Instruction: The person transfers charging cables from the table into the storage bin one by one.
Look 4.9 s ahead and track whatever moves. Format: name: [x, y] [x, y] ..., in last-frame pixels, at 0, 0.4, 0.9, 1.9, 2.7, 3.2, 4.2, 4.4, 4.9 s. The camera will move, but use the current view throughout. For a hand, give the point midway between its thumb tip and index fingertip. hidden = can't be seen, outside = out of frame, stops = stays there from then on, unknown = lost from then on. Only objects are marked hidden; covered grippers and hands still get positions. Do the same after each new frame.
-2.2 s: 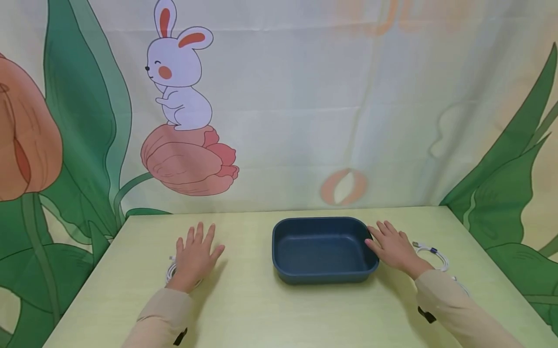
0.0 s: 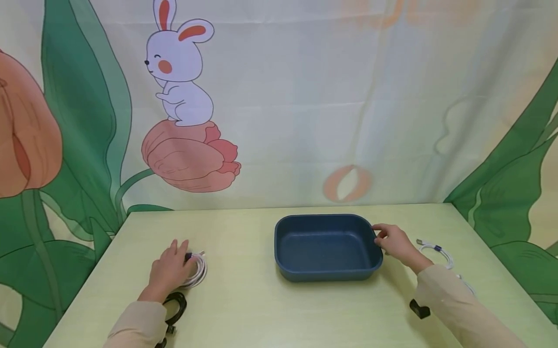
left hand: [196, 241] [193, 244] [185, 246] [179, 249] [180, 255] [180, 257] [182, 253] [183, 251] [184, 247]

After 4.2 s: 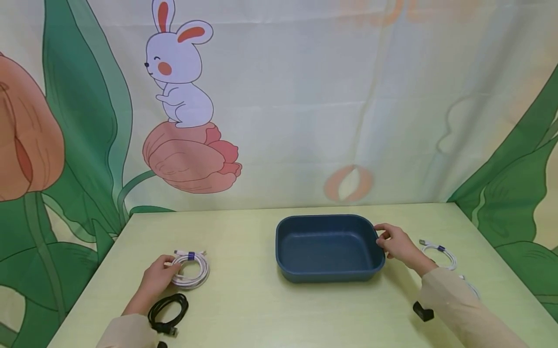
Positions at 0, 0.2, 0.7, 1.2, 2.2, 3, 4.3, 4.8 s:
thick coiled white cable with blue strap: [190, 270] [190, 270] [191, 265] [196, 260] [213, 249] [230, 243] [251, 240] [261, 240]
left hand: [184, 254] [185, 252] [186, 248] [191, 241] [206, 232] [221, 226] [240, 224] [249, 223]

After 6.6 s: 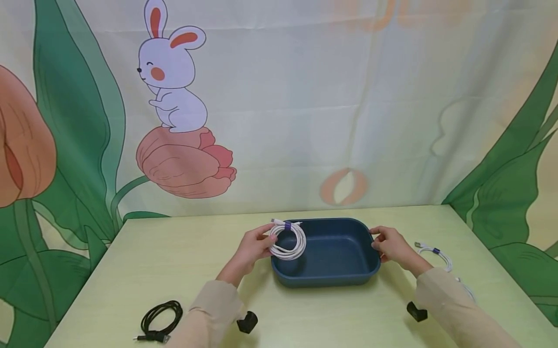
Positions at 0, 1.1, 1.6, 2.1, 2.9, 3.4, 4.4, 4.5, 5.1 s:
thick coiled white cable with blue strap: [287, 240] [297, 237] [301, 237] [306, 240] [309, 243] [311, 245] [309, 247] stops
left hand: [271, 224] [281, 221] [285, 222] [290, 223] [292, 225] [293, 227] stops

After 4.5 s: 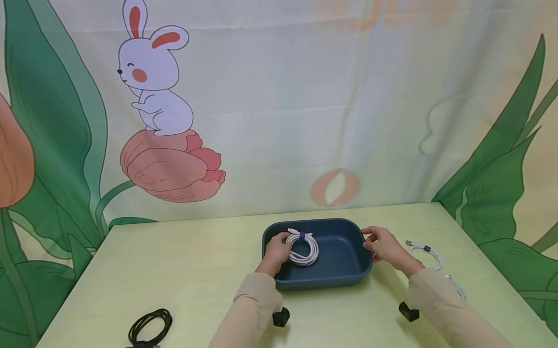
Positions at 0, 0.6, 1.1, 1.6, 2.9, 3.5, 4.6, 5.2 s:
left hand: [284, 231] [285, 233] [286, 233] [287, 233] [286, 231] [279, 233] [257, 240] [247, 244]

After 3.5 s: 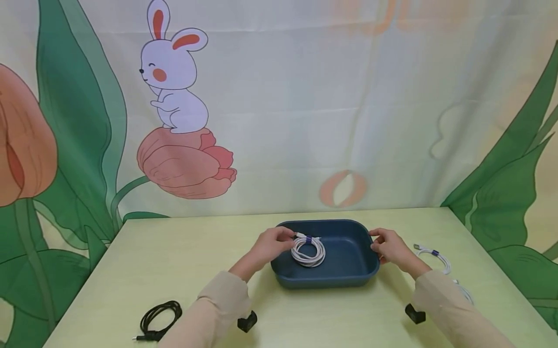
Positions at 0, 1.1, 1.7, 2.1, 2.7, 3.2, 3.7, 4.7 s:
left hand: [287, 232] [266, 238] [256, 241] [247, 243] [233, 246] [220, 249] [209, 252] [188, 262]

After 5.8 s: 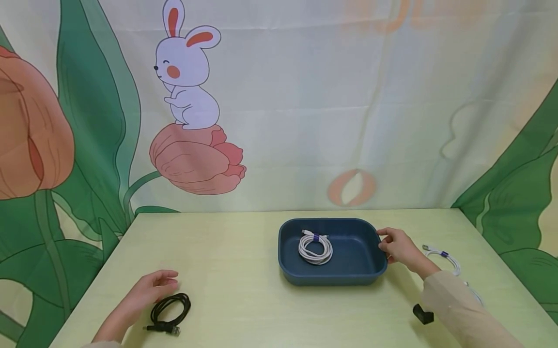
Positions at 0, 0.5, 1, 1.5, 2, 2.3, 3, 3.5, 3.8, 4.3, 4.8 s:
coiled black USB cable: [170, 312] [170, 312] [170, 312] [170, 312] [171, 312] [170, 312] [171, 310] [172, 310] [174, 310] [180, 302] [191, 299]
left hand: [184, 267] [181, 273] [181, 276] [180, 282] [181, 285] [181, 285] [181, 284] [182, 285] [182, 284] [188, 278] [195, 276]

